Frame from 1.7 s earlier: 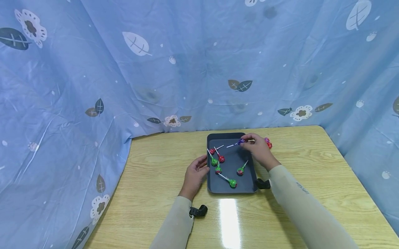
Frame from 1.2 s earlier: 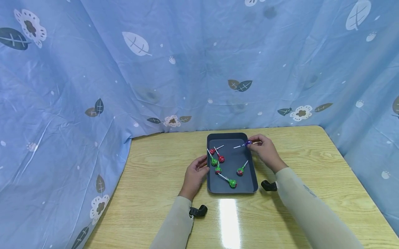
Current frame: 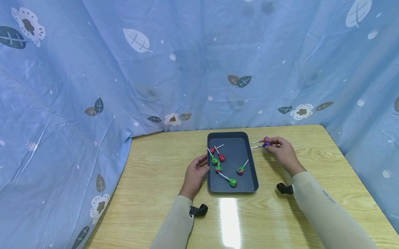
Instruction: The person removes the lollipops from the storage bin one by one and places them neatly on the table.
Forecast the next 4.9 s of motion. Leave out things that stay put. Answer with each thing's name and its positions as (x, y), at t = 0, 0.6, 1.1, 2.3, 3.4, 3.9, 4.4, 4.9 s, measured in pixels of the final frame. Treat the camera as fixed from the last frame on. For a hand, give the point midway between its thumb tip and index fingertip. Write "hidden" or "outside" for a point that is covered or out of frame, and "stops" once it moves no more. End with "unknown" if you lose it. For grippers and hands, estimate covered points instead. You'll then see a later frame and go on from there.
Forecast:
right hand: (268, 144) (272, 147) (273, 148) (275, 147) (275, 145) (275, 142) (266, 139) (253, 140)

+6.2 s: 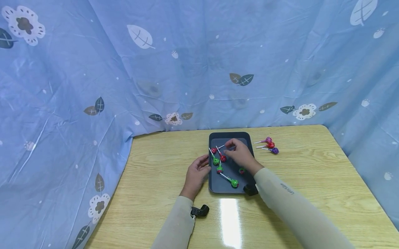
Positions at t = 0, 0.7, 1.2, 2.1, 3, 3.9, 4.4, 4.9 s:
red lollipop: (222, 156) (222, 156) (223, 154) (224, 153) (226, 151) (232, 145) (238, 144) (244, 143)
right hand: (226, 149) (224, 155) (225, 157) (226, 155) (227, 152) (235, 146) (240, 143) (248, 141)

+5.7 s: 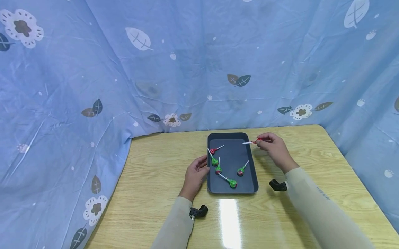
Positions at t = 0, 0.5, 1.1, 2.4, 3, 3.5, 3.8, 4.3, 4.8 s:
red lollipop: (255, 142) (263, 141) (273, 144) (272, 157) stops
right hand: (259, 140) (268, 139) (276, 142) (276, 154) (277, 154) (277, 154) (277, 151) (276, 146) (264, 144)

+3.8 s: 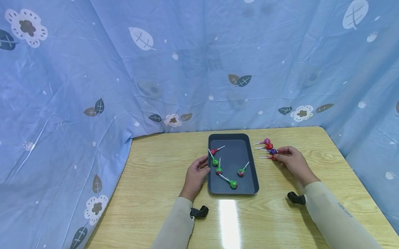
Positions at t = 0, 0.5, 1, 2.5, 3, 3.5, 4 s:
right hand: (278, 152) (276, 147) (264, 145) (228, 149) (219, 151) (215, 152) (215, 155)

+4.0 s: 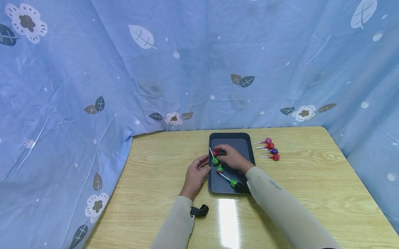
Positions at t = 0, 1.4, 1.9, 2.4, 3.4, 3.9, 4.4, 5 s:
red lollipop: (216, 154) (221, 148) (231, 140) (235, 141) (245, 142) (252, 141) (260, 144) (269, 148)
right hand: (216, 154) (221, 148) (233, 141) (237, 141) (248, 141) (256, 140) (264, 142) (273, 147)

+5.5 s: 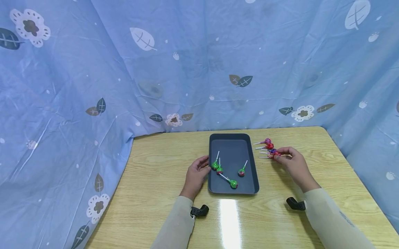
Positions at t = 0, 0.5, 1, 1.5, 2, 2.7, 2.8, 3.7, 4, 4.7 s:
red lollipop: (273, 154) (276, 161) stops
right hand: (278, 153) (280, 160) (280, 161) (280, 161) (282, 160) (278, 149) (274, 148) (241, 150) (232, 152) (218, 160)

